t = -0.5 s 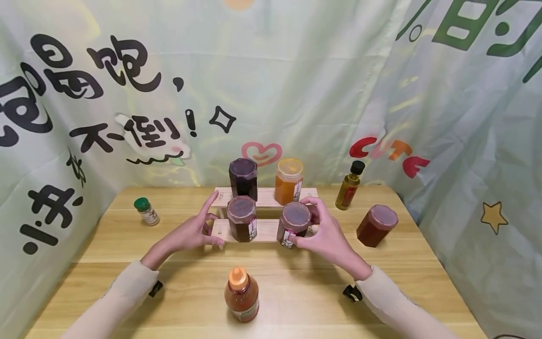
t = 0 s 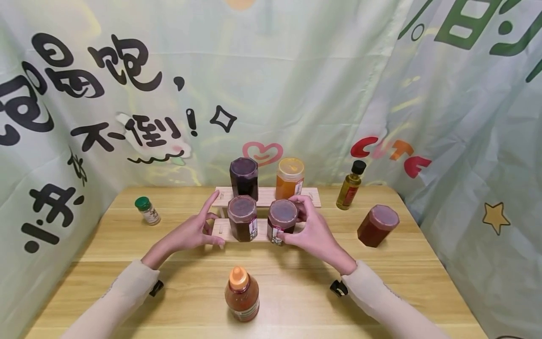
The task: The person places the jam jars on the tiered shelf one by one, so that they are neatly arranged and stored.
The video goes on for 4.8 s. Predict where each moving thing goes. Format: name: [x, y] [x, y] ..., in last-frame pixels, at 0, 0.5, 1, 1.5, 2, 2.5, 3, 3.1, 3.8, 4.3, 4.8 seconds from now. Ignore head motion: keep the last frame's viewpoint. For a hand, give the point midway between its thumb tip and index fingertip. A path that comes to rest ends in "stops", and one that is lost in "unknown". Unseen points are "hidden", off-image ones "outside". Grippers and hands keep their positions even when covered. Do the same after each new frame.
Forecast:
dark jam jar with label: [281, 222] [275, 218] stops
right hand: [288, 219] [280, 216] [281, 214] [283, 215] [299, 215] [324, 212] [359, 208] [365, 209] [390, 214] [388, 221] [388, 222]

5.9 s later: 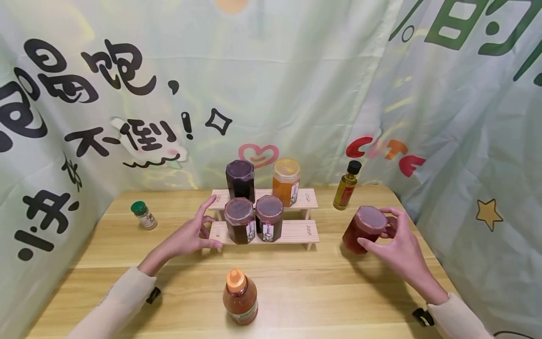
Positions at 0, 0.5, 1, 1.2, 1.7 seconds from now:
red jam jar: [364, 230] [347, 228] [323, 225] [315, 223] [307, 222]
right hand: [376, 225] [359, 225] [333, 221] [325, 219] [315, 217]

